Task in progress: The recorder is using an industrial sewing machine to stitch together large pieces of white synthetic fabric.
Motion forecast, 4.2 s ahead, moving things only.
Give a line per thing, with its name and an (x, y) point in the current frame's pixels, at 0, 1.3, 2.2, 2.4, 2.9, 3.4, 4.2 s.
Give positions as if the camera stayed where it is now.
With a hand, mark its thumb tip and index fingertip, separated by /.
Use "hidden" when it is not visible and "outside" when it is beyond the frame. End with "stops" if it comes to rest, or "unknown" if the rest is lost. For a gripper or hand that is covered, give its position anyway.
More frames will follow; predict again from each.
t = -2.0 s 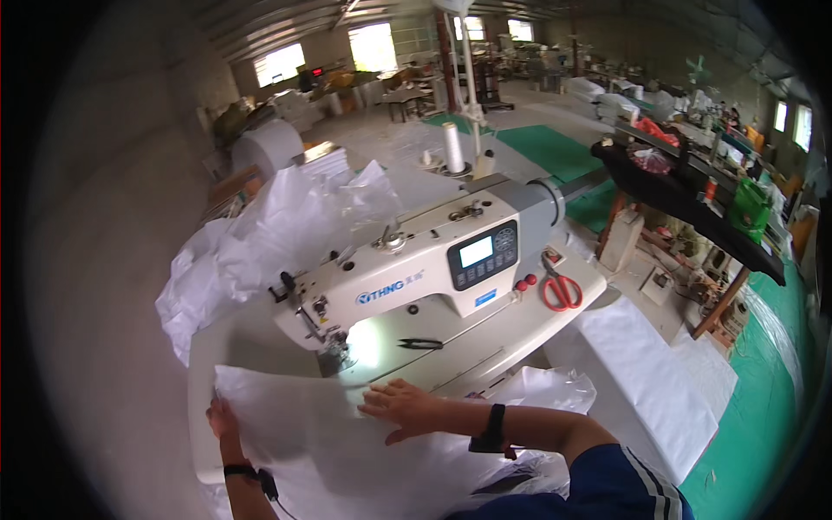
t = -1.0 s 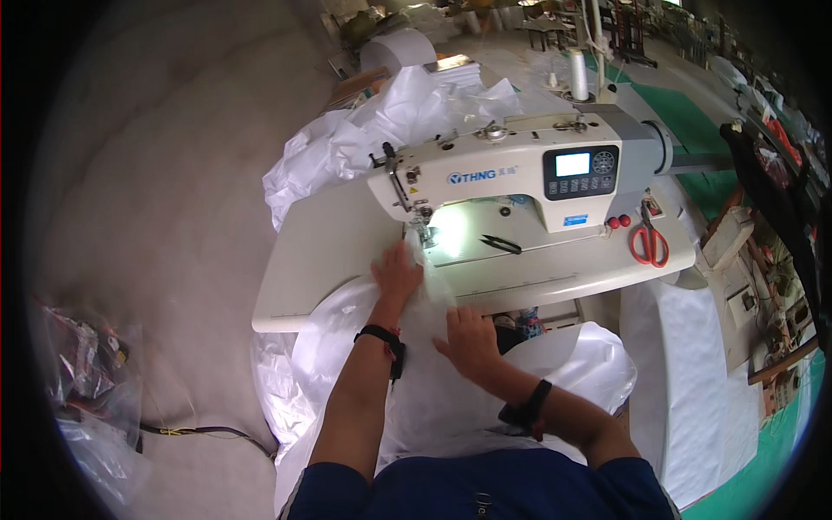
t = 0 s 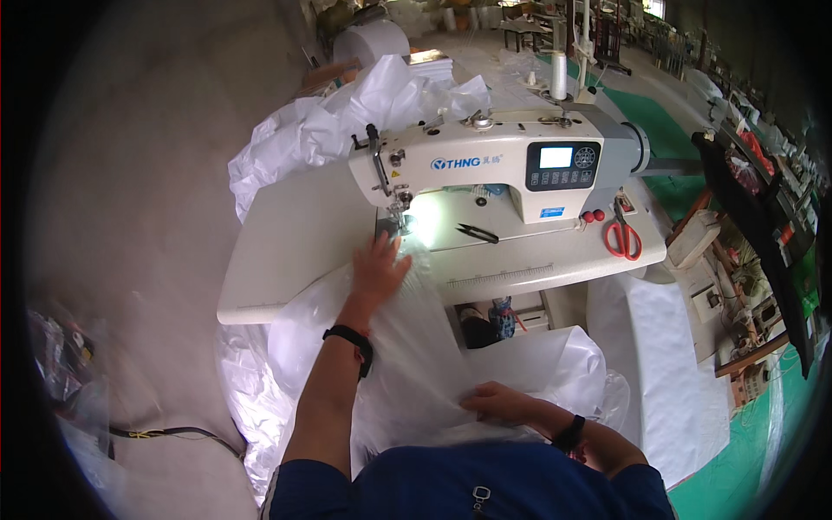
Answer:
large translucent white plastic-lined fabric bag: (403, 370) (389, 372) (379, 373) (384, 368) (400, 363) (399, 373) (390, 364)
left hand: (411, 263)/(393, 238) (388, 269)/(378, 255) (360, 256)/(357, 253) (366, 252)/(360, 250) (394, 245)/(392, 245) (402, 242)/(396, 245) (392, 227)/(391, 231)
right hand: (464, 400)/(461, 404) (417, 333)/(410, 341) (423, 352)/(418, 354) (425, 353)/(421, 357) (409, 266)/(417, 250) (411, 266)/(408, 272) (405, 263)/(404, 238)

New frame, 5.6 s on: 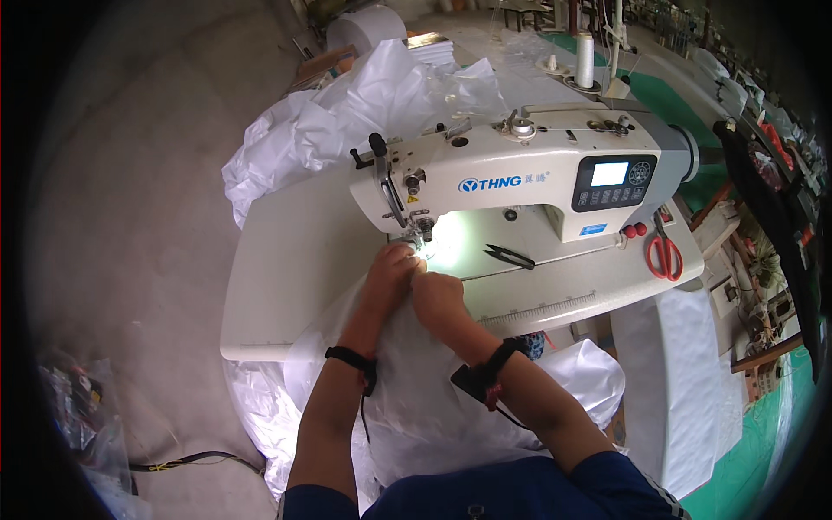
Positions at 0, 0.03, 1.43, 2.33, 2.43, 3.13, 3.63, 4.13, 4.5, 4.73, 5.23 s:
large translucent white plastic-lined fabric bag: (422, 396) (423, 396) (428, 404) (407, 370) (409, 369) (404, 379) (377, 396) (240, 336) (260, 329) (289, 322) (296, 352)
left hand: (416, 266)/(417, 254) (415, 265)/(417, 254) (417, 328)/(428, 313) (383, 262)/(377, 243) (381, 255)/(374, 236) (313, 455)/(325, 448) (250, 445)/(259, 427) (133, 327)/(127, 309) (335, 350)/(319, 320) (314, 352)/(303, 341) (363, 412)/(349, 399)
right hand: (424, 290)/(424, 283) (424, 289)/(424, 281) (447, 300)/(447, 296) (424, 278)/(429, 251) (424, 276)/(432, 251) (517, 435)/(523, 427) (586, 396)/(589, 378) (386, 439)/(386, 442) (375, 416)/(370, 416) (367, 381)/(362, 382) (374, 393)/(374, 393)

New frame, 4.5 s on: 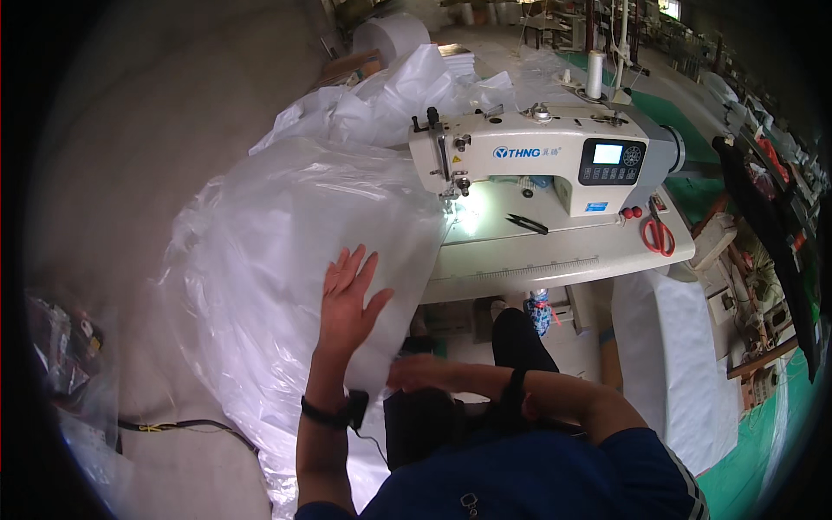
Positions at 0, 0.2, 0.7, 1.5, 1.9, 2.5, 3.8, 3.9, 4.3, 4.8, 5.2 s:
large translucent white plastic-lined fabric bag: (299, 273) (322, 278) (326, 305) (339, 302) (339, 282) (340, 299) (346, 280) (345, 283) (355, 282) (351, 287) (348, 286)
left hand: (371, 293)/(361, 263) (342, 309)/(330, 300) (383, 370)/(371, 355) (458, 368)/(451, 369) (407, 382)/(402, 377) (464, 403)/(454, 403) (300, 333)/(302, 342) (279, 331)/(283, 337) (318, 339)/(318, 346) (297, 332)/(257, 333) (223, 318)/(233, 321)
right hand: (395, 371)/(388, 375) (390, 338)/(384, 342) (396, 349)/(395, 352) (452, 314)/(463, 279) (455, 288)/(462, 263) (453, 288)/(465, 262) (455, 354)/(456, 357) (452, 361)/(453, 363) (459, 389)/(455, 394) (467, 350)/(473, 343) (465, 366)/(455, 367)

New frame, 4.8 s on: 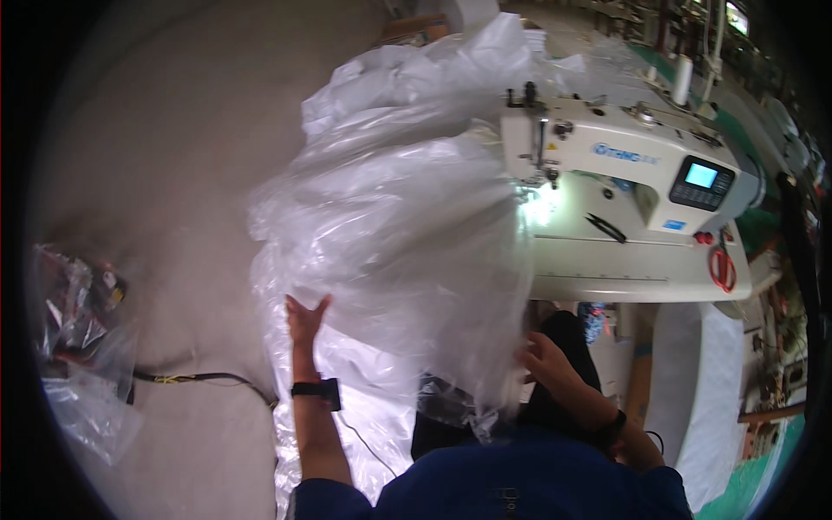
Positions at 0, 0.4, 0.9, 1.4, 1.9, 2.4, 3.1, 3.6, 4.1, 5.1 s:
large translucent white plastic-lined fabric bag: (397, 260) (394, 260) (396, 252) (393, 258) (389, 260) (387, 248) (384, 225) (402, 244) (407, 238) (394, 226)
left hand: (329, 299)/(284, 295) (250, 279)/(260, 283) (401, 279)/(402, 261) (512, 333)/(506, 329) (510, 327)/(502, 325) (463, 303)/(458, 290) (430, 252)/(416, 232) (495, 323)/(498, 302) (506, 305)/(512, 297) (415, 322)/(421, 314)
right hand: (517, 351)/(521, 341) (508, 364)/(497, 362) (501, 331)/(522, 303) (516, 327)/(515, 310) (516, 314)/(518, 308) (512, 291)/(521, 264) (518, 239)/(523, 227) (524, 301)/(515, 303) (522, 307)/(514, 305) (515, 320)/(523, 295)

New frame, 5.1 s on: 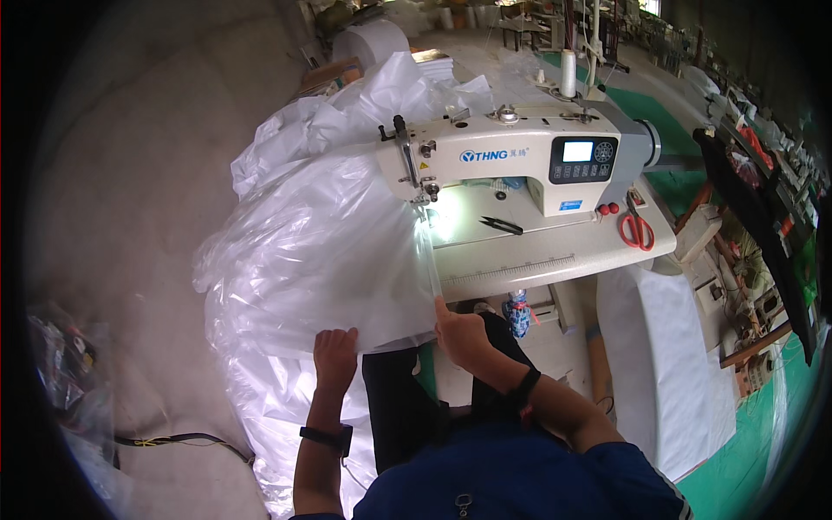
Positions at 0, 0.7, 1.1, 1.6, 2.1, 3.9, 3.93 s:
large translucent white plastic-lined fabric bag: (318, 260) (304, 225) (306, 214) (295, 218) (298, 296) (312, 328) (314, 330)
left hand: (352, 342)/(355, 334) (309, 286)/(314, 266) (311, 257)/(315, 243) (273, 287)/(273, 276) (440, 364)/(423, 350) (321, 282)/(311, 262) (321, 282)/(311, 262)
right hand: (440, 325)/(442, 301) (430, 257)/(434, 256) (427, 244)/(434, 246) (420, 307)/(418, 309) (392, 418)/(382, 392) (418, 425)/(413, 427) (416, 417)/(411, 418)

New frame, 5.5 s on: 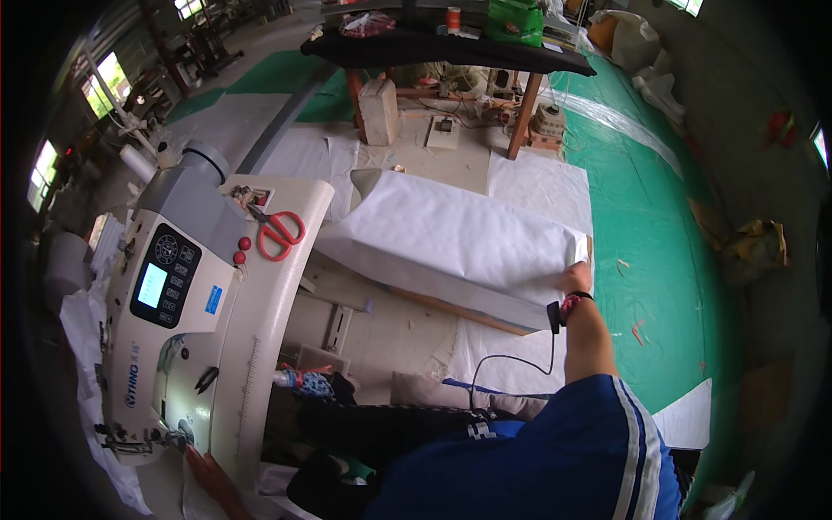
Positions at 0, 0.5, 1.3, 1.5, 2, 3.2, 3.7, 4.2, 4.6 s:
white woven fabric sheet: (455, 240) (490, 236) (393, 351) (385, 349) (384, 360) outside (300, 512) outside outside
white woven fabric sheet: hidden hidden (471, 248) (457, 245) (465, 247) (437, 221) (444, 256) (411, 281) (411, 281)
left hand: (204, 457)/(189, 448) (205, 451)/(192, 445) (299, 394)/(291, 382) (303, 409)/(296, 399) (289, 401)/(289, 396) unknown
right hand: (567, 272)/(572, 272) (517, 254)/(525, 249) (563, 252)/(577, 247) (558, 246)/(559, 247) (579, 240)/(587, 238) (560, 146)/(561, 143) (477, 245)/(477, 229) (365, 404)/(333, 381) (383, 390)/(373, 377)

